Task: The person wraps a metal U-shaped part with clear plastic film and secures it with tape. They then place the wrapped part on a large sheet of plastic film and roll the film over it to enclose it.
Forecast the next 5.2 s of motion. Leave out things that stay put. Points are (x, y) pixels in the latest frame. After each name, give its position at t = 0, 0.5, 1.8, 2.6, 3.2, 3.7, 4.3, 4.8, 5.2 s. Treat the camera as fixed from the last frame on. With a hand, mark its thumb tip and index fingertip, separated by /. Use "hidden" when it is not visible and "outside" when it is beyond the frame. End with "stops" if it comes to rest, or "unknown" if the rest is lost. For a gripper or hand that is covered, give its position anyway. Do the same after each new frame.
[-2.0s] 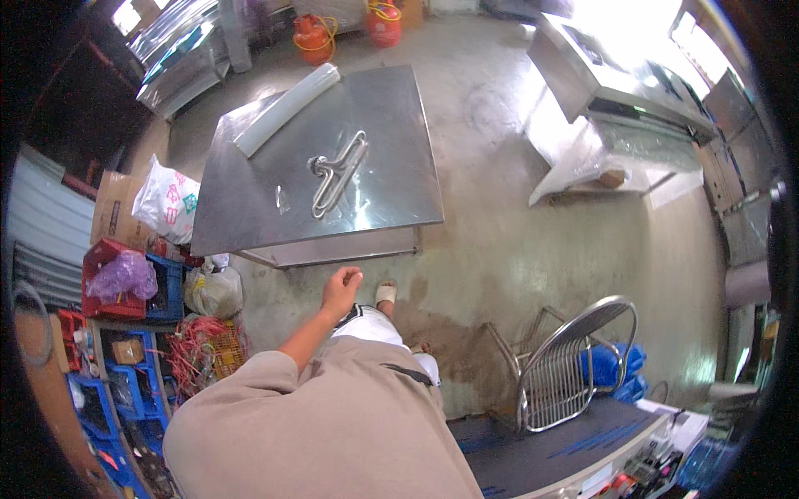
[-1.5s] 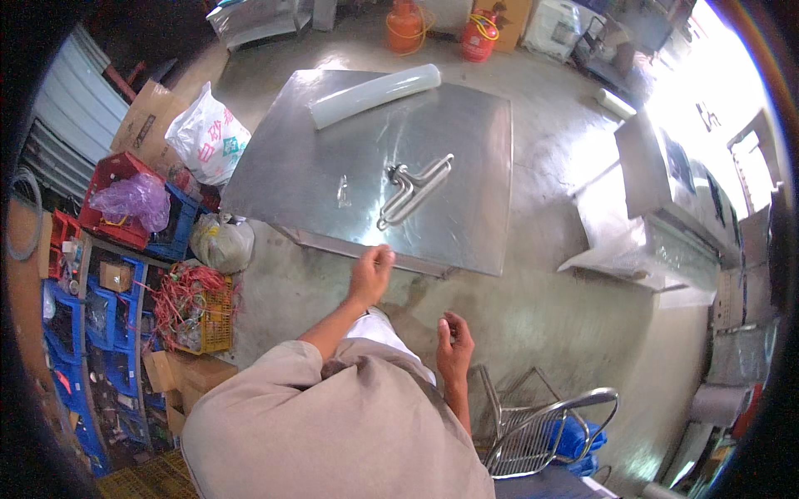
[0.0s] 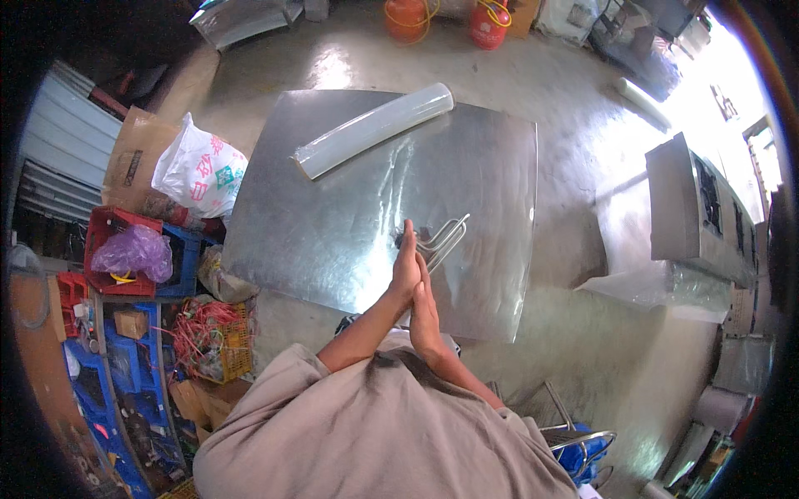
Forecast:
roll of clear plastic film: (373, 127) (373, 127) (373, 127) (373, 127) (370, 133) (390, 142) (340, 165) (331, 197) (332, 196)
left hand: (409, 237)/(413, 227) (469, 275)/(463, 245) (200, 351)/(206, 325) (256, 368)/(254, 359) (302, 165)/(289, 153) (312, 159)/(310, 159) (251, 152)/(254, 156) (256, 214)/(257, 216) (257, 216)/(259, 218)
right hand: (428, 275)/(428, 249) (477, 263)/(469, 236) (67, 305)/(48, 291) (296, 373)/(290, 361) (402, 214)/(403, 220) (362, 119)/(381, 104) (313, 141)/(316, 143) (304, 195)/(306, 180) (302, 182)/(304, 180)

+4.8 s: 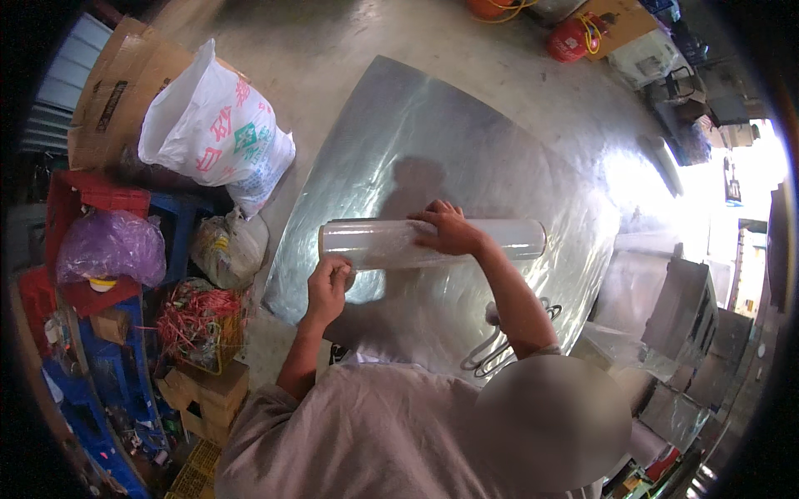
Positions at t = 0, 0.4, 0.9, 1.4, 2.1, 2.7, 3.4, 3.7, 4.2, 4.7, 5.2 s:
roll of clear plastic film: (432, 242) (431, 245) (432, 244) (434, 236) (430, 259) (428, 264) (431, 262) (430, 262) (430, 260) (434, 248) (436, 261)
left hand: (345, 263)/(344, 264) (344, 265)/(344, 265) (341, 263)/(341, 263) (335, 247)/(337, 247) (415, 259)/(398, 232) (414, 266)/(398, 240) (415, 262)/(397, 235) (414, 263)/(397, 237) (415, 260)/(397, 234) (428, 254)/(416, 223) (439, 264)/(427, 235)
right hand: (415, 247)/(412, 218) (413, 226)/(413, 222) (420, 232)/(419, 226) (430, 224)/(428, 219) (431, 279)/(431, 271) (483, 250)/(483, 246) (475, 248)/(473, 239) (472, 246)/(471, 242) (483, 248)/(482, 243) (494, 230)/(493, 221) (485, 291)/(477, 279)

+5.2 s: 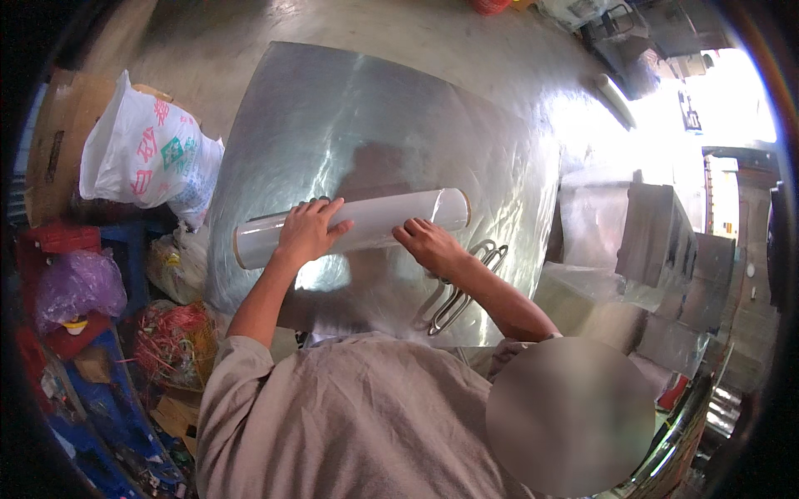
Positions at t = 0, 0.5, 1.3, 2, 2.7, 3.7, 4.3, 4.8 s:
roll of clear plastic film: (353, 225) (352, 235) (356, 204) (352, 147) (350, 62) (338, 74) stops
right hand: (410, 245)/(399, 233) (442, 225)/(427, 206) (476, 203)/(468, 192) (520, 123)/(516, 114) (470, 313)/(462, 305) (351, 97)/(345, 46) (483, 271)/(503, 267) (473, 287)/(483, 278)

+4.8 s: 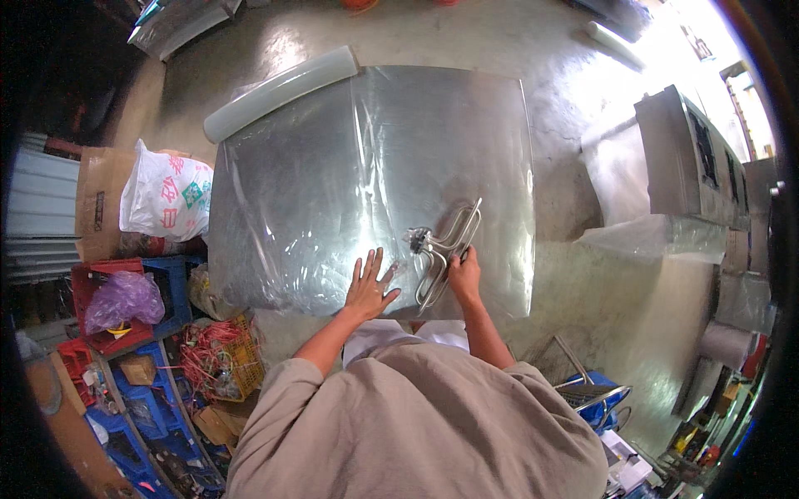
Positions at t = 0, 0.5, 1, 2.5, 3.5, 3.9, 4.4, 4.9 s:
metal U-shaped heating element: (447, 252) (453, 252) (442, 232) (315, 248) (315, 248) (315, 248) (315, 248) (327, 246)
left hand: (400, 291)/(396, 263) (416, 309)/(407, 277) (421, 319)/(419, 285) (287, 311)/(284, 297) (269, 273)/(268, 268) (286, 237)/(285, 232) (281, 252)/(272, 243) (310, 269)/(305, 240)
right hand: (454, 253)/(469, 244) (436, 265)/(482, 244) (434, 246)/(468, 209) (434, 299)/(422, 280) (364, 219)/(358, 207) (319, 212)/(313, 192) (362, 257)/(335, 231) (353, 264)/(327, 230)

